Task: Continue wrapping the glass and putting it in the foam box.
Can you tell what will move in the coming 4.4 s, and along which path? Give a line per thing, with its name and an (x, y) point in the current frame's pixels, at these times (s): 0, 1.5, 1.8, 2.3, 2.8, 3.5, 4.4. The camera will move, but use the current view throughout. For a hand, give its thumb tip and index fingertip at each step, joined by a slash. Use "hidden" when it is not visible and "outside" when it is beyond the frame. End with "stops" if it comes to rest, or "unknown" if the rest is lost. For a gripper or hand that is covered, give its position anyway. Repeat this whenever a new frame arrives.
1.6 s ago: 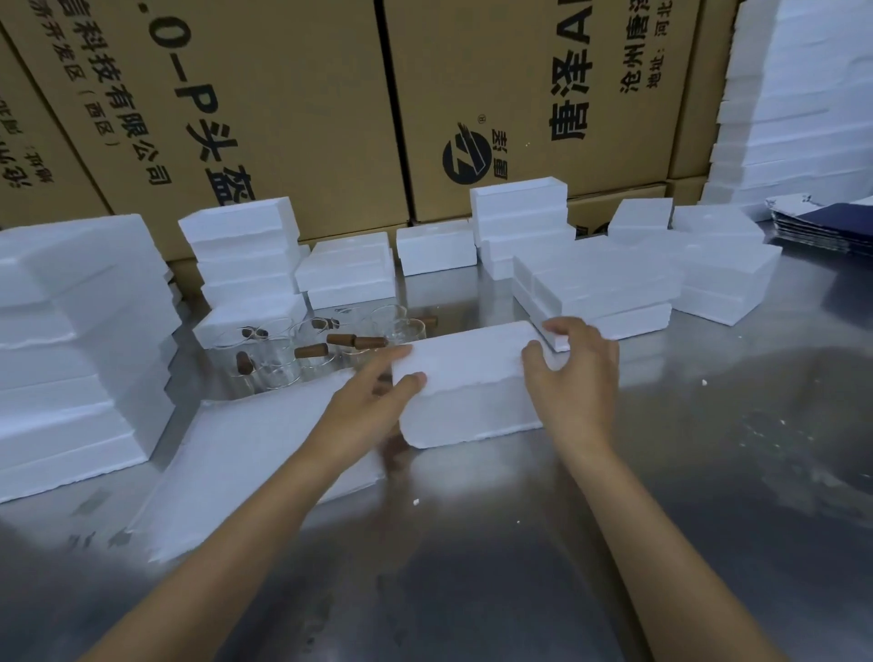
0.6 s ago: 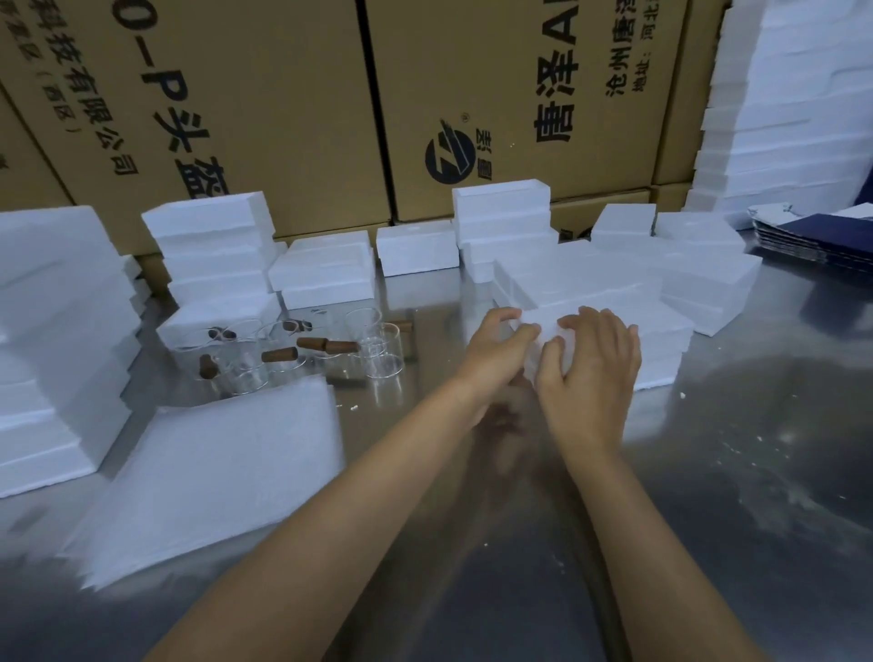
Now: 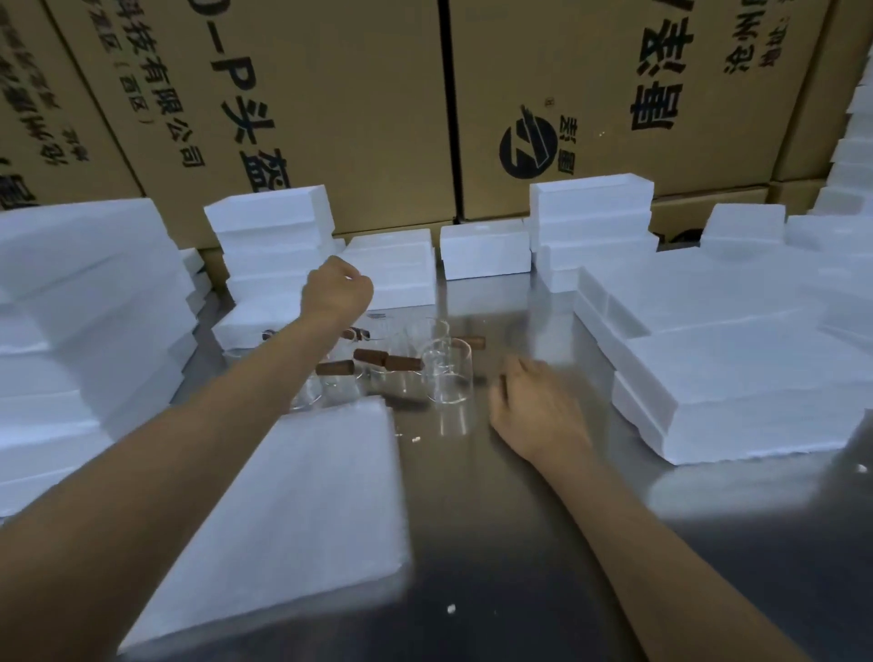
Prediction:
white foam tray: (270, 216) (356, 271) (479, 449) (557, 488) stops
glass cup with wooden handle: (446, 370) (446, 370) (446, 370) (446, 370) (451, 367) (373, 363) (399, 373)
bubble wrap sheet: (293, 512) (293, 512) (293, 512) (293, 512) (293, 512) (293, 495) (330, 368)
left hand: (357, 277)/(354, 274) (388, 315)/(398, 302) (531, 463)/(544, 431) (350, 420)/(351, 406) (367, 451)/(349, 461) (296, 431)/(308, 445) (296, 353)/(321, 335)
right hand: (501, 379)/(506, 377) (538, 353)/(523, 337) (602, 370)/(588, 362) (442, 386)/(422, 343) (394, 352)/(401, 379) (421, 379)/(393, 389) (434, 405)/(404, 375)

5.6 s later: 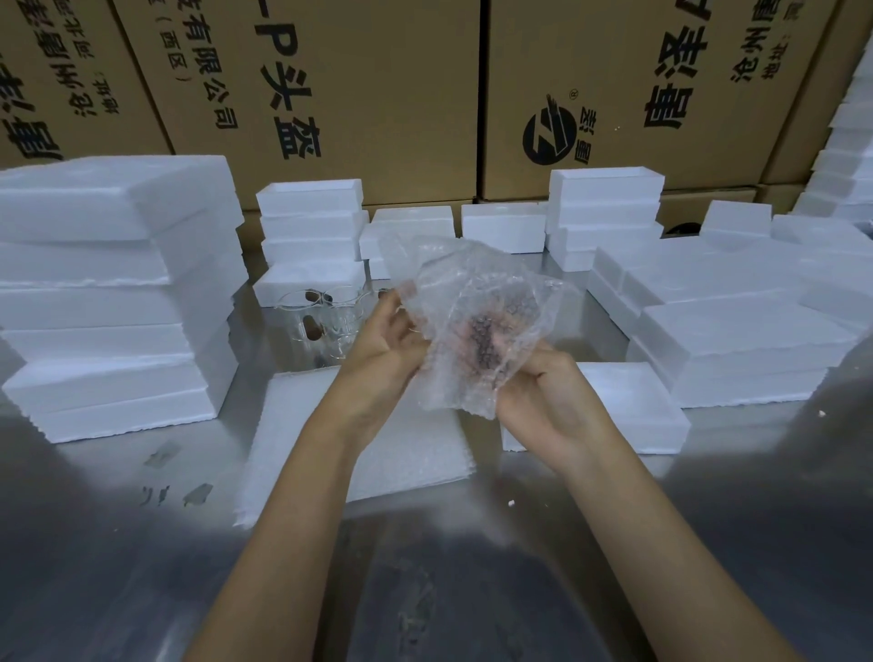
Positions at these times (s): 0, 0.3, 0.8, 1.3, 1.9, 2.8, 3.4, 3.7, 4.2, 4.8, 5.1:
white foam tray: (614, 407) (614, 407) (614, 407) (614, 407) (614, 407) (614, 407) (614, 407) (614, 407) (614, 407) (614, 407) (587, 408)
glass cup with wooden handle: (471, 321) (467, 331) (459, 357) (438, 317) (445, 365) (426, 366) (393, 376) (413, 391) (398, 397) (418, 378) (467, 304)
bubble wrap sheet: (471, 317) (467, 328) (461, 350) (443, 291) (455, 352) (421, 358) (388, 380) (403, 391) (391, 404) (420, 381) (471, 307)
left hand: (448, 351)/(435, 286) (434, 346)/(441, 289) (454, 338)/(449, 309) (410, 295)/(418, 268) (434, 355)/(436, 328) (410, 342)/(409, 316) (388, 326)/(410, 342) (393, 377)/(371, 401) (396, 377)/(393, 385) (421, 384)/(393, 372) (477, 312)/(451, 310)
right hand: (483, 340)/(460, 312) (485, 337)/(458, 322) (464, 343)/(448, 339) (491, 296)/(447, 301) (472, 331)/(468, 346) (476, 356)/(472, 338) (399, 421)/(398, 388) (416, 402)/(418, 373) (397, 421)/(395, 401) (497, 357)/(485, 339) (590, 359)/(571, 358)

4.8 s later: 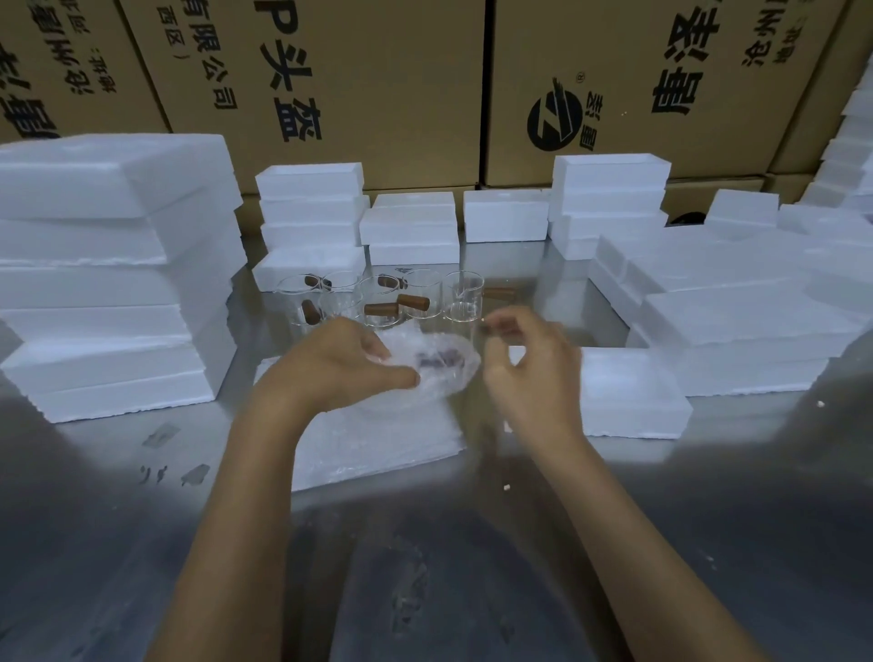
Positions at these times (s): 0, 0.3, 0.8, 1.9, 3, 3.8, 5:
white foam tray: (607, 392) (585, 393) (586, 409) (548, 371) (548, 371) (548, 371) (510, 392)
glass cup with wooden handle: (416, 363) (466, 288) (549, 349) (473, 354) (473, 354) hidden hidden
bubble wrap sheet: (419, 366) (469, 291) (549, 349) (470, 351) (470, 351) hidden hidden
white foam lid: (409, 224) (409, 224) (409, 224) (409, 224) (467, 231) (507, 345) (495, 342)
left hand: (420, 369)/(391, 357) (476, 296)/(451, 294) (558, 369)/(528, 357) (437, 239)/(432, 227) (453, 244)/(446, 220) (519, 369)/(509, 338) (489, 396)/(478, 315)
right hand: (496, 343)/(484, 324) (590, 346)/(571, 345) (635, 288)/(581, 312) (602, 324)/(574, 333) (602, 326)/(573, 332) (552, 319)/(548, 322) (559, 311)/(562, 319)

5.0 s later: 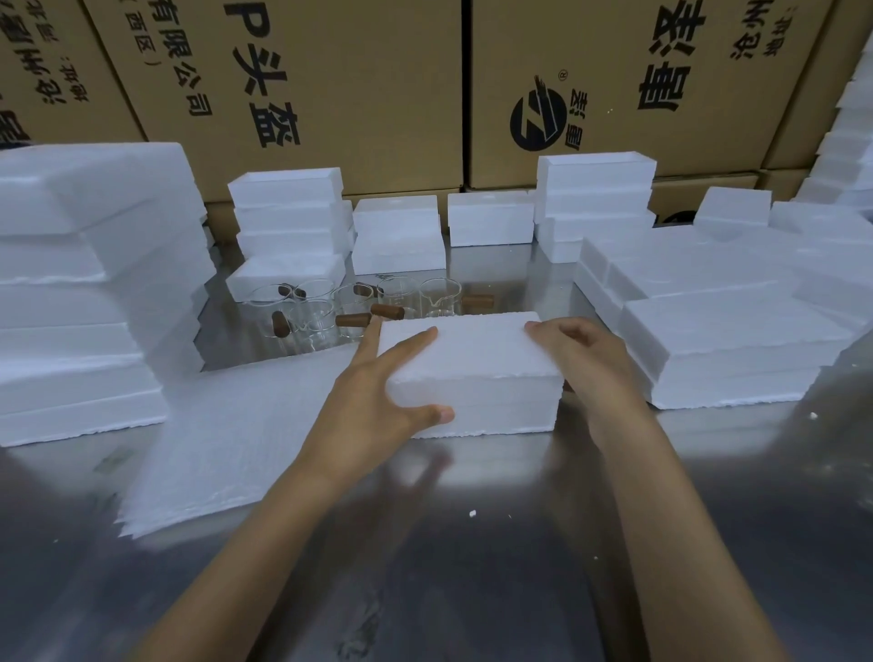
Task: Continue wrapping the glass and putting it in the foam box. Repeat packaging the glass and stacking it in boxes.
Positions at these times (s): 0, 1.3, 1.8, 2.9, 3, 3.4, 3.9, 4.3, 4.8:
white foam tray: (477, 410) (513, 413) (574, 270) (663, 240) stops
white foam lid: (471, 352) (503, 355) (563, 212) (664, 198) stops
white foam tray: (286, 277) (286, 277) (286, 277) (286, 277) (286, 277) (286, 277) (303, 264) (380, 232) (486, 375)
left hand: (455, 413)/(443, 328) (484, 415)/(448, 329) (540, 284)/(481, 197) (547, 230)/(536, 199) (481, 236)/(475, 214) (261, 253)/(230, 244) (273, 246)/(265, 262) (337, 214)/(337, 235) (410, 379)/(428, 344)
right hand: (531, 321)/(536, 329) (601, 353)/(598, 393) (671, 198)/(652, 250) (669, 134)/(646, 128) (608, 133)/(586, 134) (405, 232)/(381, 232) (326, 226)/(347, 253) (417, 183)/(436, 204) (525, 323)/(549, 335)

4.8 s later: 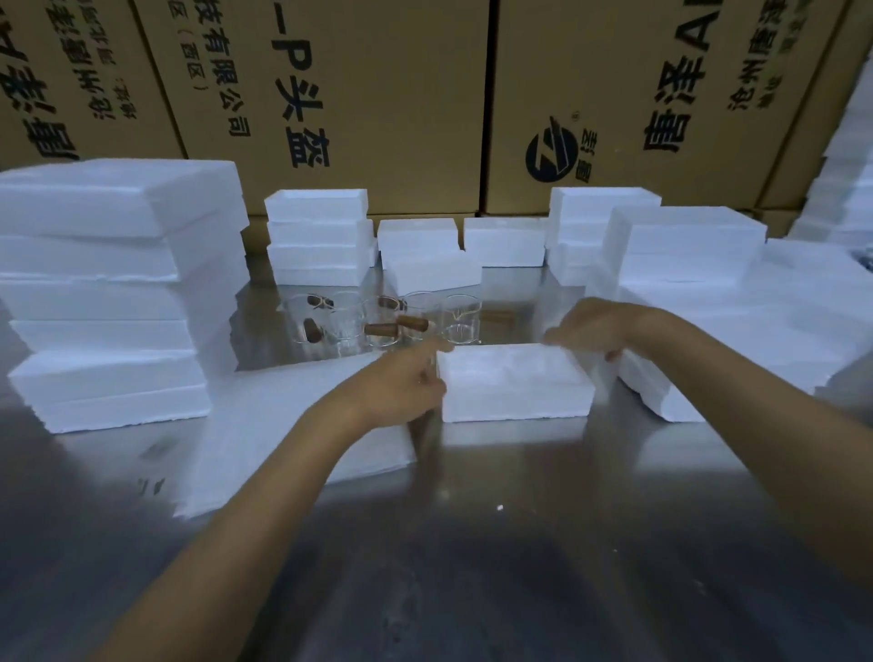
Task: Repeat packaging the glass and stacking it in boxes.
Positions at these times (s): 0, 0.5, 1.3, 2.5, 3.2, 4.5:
white foam tray: (513, 381) (548, 360) stops
glass cup with wooden handle: (461, 319) (460, 319) (423, 339) (439, 367) (430, 382) (466, 386)
bubble wrap sheet: (286, 430) (286, 430) (350, 432) (434, 362) (445, 372) (505, 355)
left hand: (440, 384)/(455, 352) (386, 380)/(375, 374) (369, 354)/(363, 375) (393, 313)/(384, 293) (460, 361)/(435, 328) (458, 366)/(449, 368)
right hand: (544, 337)/(567, 349) (485, 317)/(486, 324) (449, 367)/(437, 374) (479, 381)/(462, 386) (445, 390)/(433, 402) (488, 363)/(491, 355)

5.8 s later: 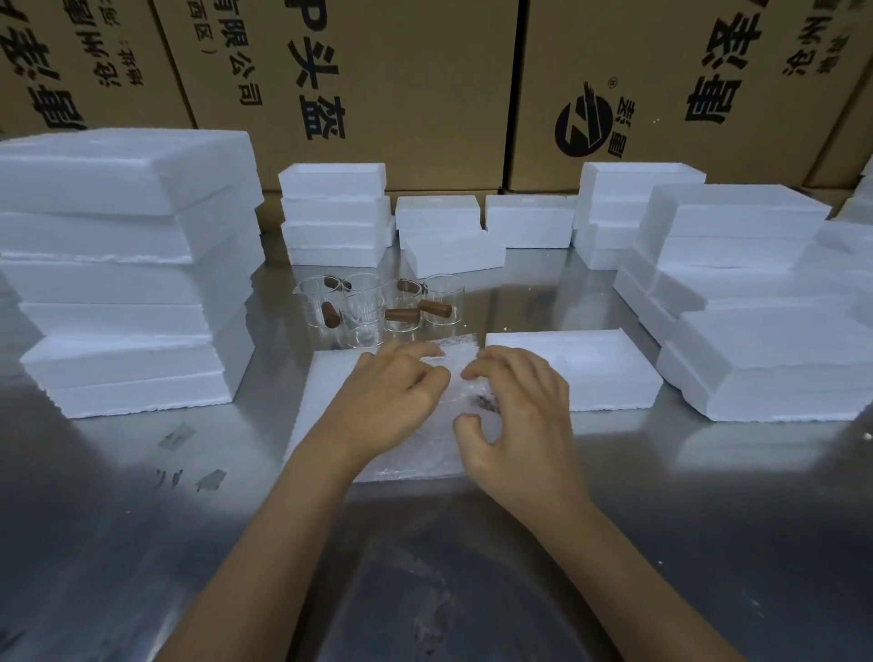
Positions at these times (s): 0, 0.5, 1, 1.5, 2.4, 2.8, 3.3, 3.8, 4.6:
white foam tray: (580, 369) (580, 369) (560, 372) (553, 385) (533, 388) stops
glass cup with wooden handle: (457, 389) (455, 381) (453, 343) (521, 350) (521, 351) (521, 351) (521, 351) hidden hidden
bubble wrap sheet: (454, 382) (454, 374) (458, 341) (525, 348) (519, 347) (519, 347) (519, 347) hidden hidden
white foam lid: (454, 252) (454, 252) (454, 252) (454, 252) (454, 252) (456, 251) (487, 225) (557, 333) (542, 337)
left hand: (438, 372)/(441, 397) (444, 383)/(444, 410) (479, 359)/(440, 310) (534, 356)/(507, 308) (451, 255)/(441, 237) (446, 276)/(422, 231) (483, 254)/(454, 209) (528, 373)/(514, 282) (517, 393)/(500, 297)
right hand: (469, 412)/(464, 380) (465, 409)/(459, 365) (581, 368)/(587, 380) (579, 365)/(589, 360) (634, 338)/(617, 344) (625, 341)/(612, 344) (642, 341)/(610, 342) (695, 326)/(643, 334) (627, 334)/(612, 348)

